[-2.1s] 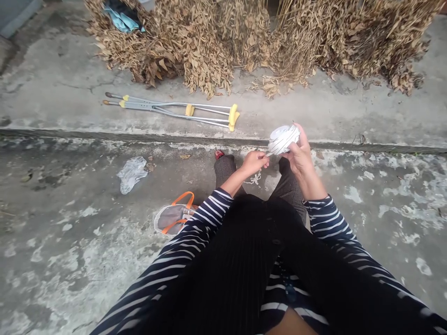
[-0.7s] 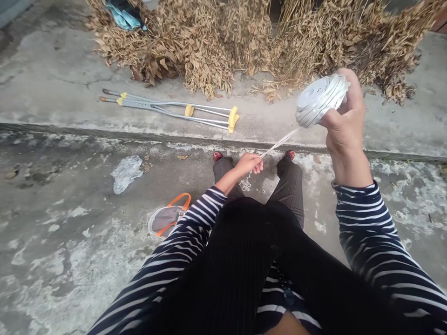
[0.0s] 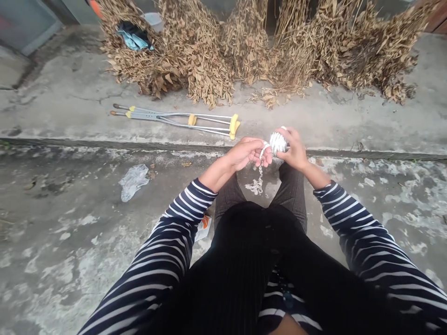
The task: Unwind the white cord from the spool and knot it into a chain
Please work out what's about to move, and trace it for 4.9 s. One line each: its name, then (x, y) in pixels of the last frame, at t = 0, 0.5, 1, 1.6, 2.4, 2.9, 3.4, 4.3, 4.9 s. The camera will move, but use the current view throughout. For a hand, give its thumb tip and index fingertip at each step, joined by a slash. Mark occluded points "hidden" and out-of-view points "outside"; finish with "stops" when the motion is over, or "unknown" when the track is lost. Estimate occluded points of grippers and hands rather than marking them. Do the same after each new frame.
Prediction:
spool of white cord: (278, 143) (270, 158) (267, 166) (274, 169) (292, 153) (309, 109) (314, 107) (304, 125) (301, 104)
knotted white cord chain: (256, 183) (248, 175) (250, 177) (250, 179) (255, 173) (257, 169) (257, 165) stops
left hand: (268, 147)/(268, 154) (266, 140)/(265, 143) (259, 137)/(260, 142) (266, 155)/(267, 157) unknown
right hand: (273, 152)/(275, 131) (271, 166)/(265, 142) (269, 173)/(262, 145) (277, 171)/(265, 149) (294, 148)/(282, 133) (315, 95)/(304, 84) (326, 84)/(316, 81) (311, 113)/(297, 104) (310, 92)/(298, 82)

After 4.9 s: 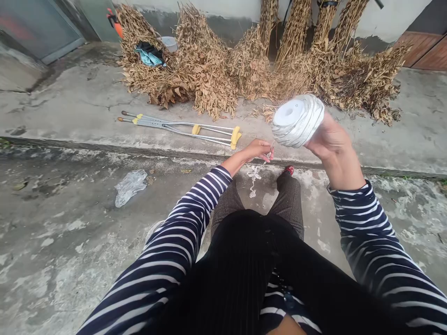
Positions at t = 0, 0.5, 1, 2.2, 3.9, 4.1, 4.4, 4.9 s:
spool of white cord: (298, 121) (328, 80) (313, 117) (306, 128) (289, 142) (286, 143) (286, 144) (287, 133)
knotted white cord chain: (254, 174) (256, 153) hidden (255, 174) (259, 192) (262, 195) (259, 190) (258, 183)
left hand: (273, 153)/(272, 155) (261, 101)/(262, 104) unknown
right hand: (305, 112)/(295, 104) (342, 61)/(324, 47) (322, 104)/(308, 90) (314, 118)/(300, 110) (282, 149)/(290, 126) (280, 152)/(288, 129) (278, 154)/(286, 132) (272, 153)/(280, 125)

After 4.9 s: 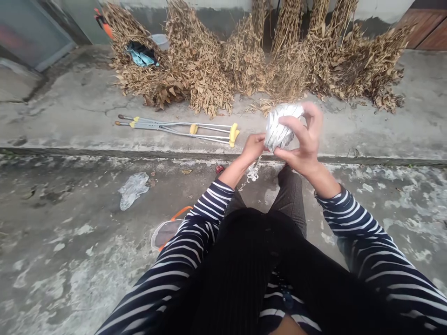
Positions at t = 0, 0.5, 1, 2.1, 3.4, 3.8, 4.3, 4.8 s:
spool of white cord: (283, 127) (293, 110) (290, 135) (275, 147) (277, 143) (279, 138) (313, 96) (370, 43)
knotted white cord chain: (257, 180) (256, 173) (257, 178) (251, 184) (251, 188) (259, 184) (252, 191) (244, 182)
right hand: (269, 148)/(275, 119) (279, 131)/(286, 99) (281, 146)/(292, 120) (268, 156)/(269, 141) (271, 157)/(270, 139) (270, 152)/(268, 134) (302, 113)/(304, 92) (338, 83)/(356, 21)

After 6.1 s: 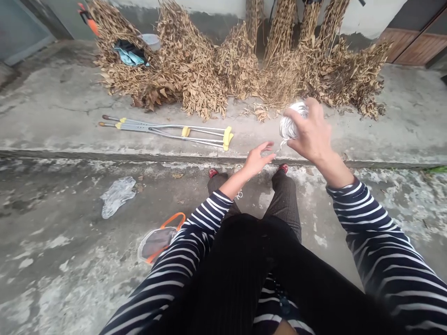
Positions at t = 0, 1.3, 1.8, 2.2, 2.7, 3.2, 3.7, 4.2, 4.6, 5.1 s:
spool of white cord: (293, 122) (283, 134) (271, 157) (266, 178) (266, 183) (266, 184) (265, 184) (266, 187) (267, 188) (270, 185)
knotted white cord chain: (240, 194) (251, 190) (245, 187) (244, 187) (244, 191) (243, 194) (245, 194) (236, 187) stops
left hand: (276, 155)/(275, 144) (271, 160)/(265, 165) (260, 148)/(259, 153) (258, 157)/(254, 161) (259, 165)/(258, 165) (260, 172)/(259, 171) (254, 166)/(257, 166) (249, 150)/(249, 150) (248, 159)/(248, 158) (257, 163)/(257, 168)
right hand: (286, 137)/(283, 108) (276, 147)/(273, 125) (273, 171)/(266, 150) (270, 186)/(260, 165) (275, 189)/(261, 169) (274, 188)/(261, 170) (274, 192)/(261, 169) (271, 196)/(258, 175) (275, 194)/(261, 173) (276, 191)/(264, 171)

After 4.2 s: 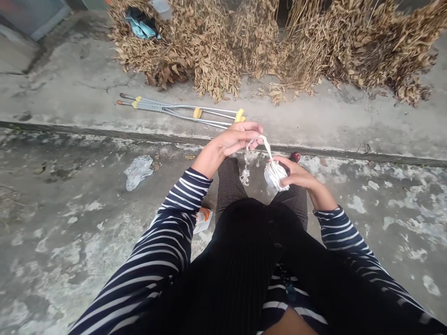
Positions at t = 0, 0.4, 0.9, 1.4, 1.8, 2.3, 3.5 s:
spool of white cord: (276, 175) (277, 177) (280, 173) (281, 170) (284, 170) (284, 171) (283, 164)
knotted white cord chain: (245, 173) (245, 172) (247, 174) (250, 173) (245, 174) (244, 172) (257, 174)
left hand: (262, 135)/(261, 135) (259, 145)/(260, 144) (269, 149)/(268, 155) (269, 148)/(265, 152) (254, 155)/(258, 159) (257, 162)/(251, 165) (267, 147)/(268, 143)
right hand: (281, 184)/(269, 162) (285, 183)/(272, 160) (287, 180)/(275, 158) (285, 178)/(275, 154) (285, 177)/(276, 156) (286, 179)/(276, 160) (290, 170)/(281, 146)

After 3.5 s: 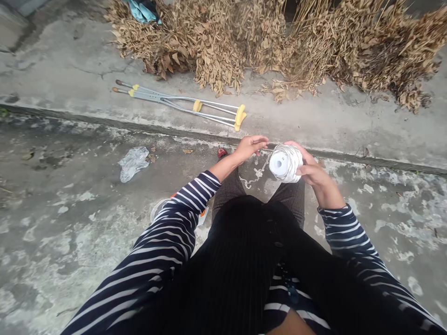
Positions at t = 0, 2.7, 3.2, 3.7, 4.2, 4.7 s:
spool of white cord: (285, 164) (373, 119) (306, 150) (299, 161) (295, 167) (296, 163)
knotted white cord chain: (257, 172) hidden (264, 169) (250, 165) (247, 160) (246, 159)
right hand: (292, 171)/(284, 145) (389, 128)/(384, 96) (320, 157)/(303, 129) (310, 169)/(297, 139) (306, 179)/(291, 142) (304, 175)/(293, 144)

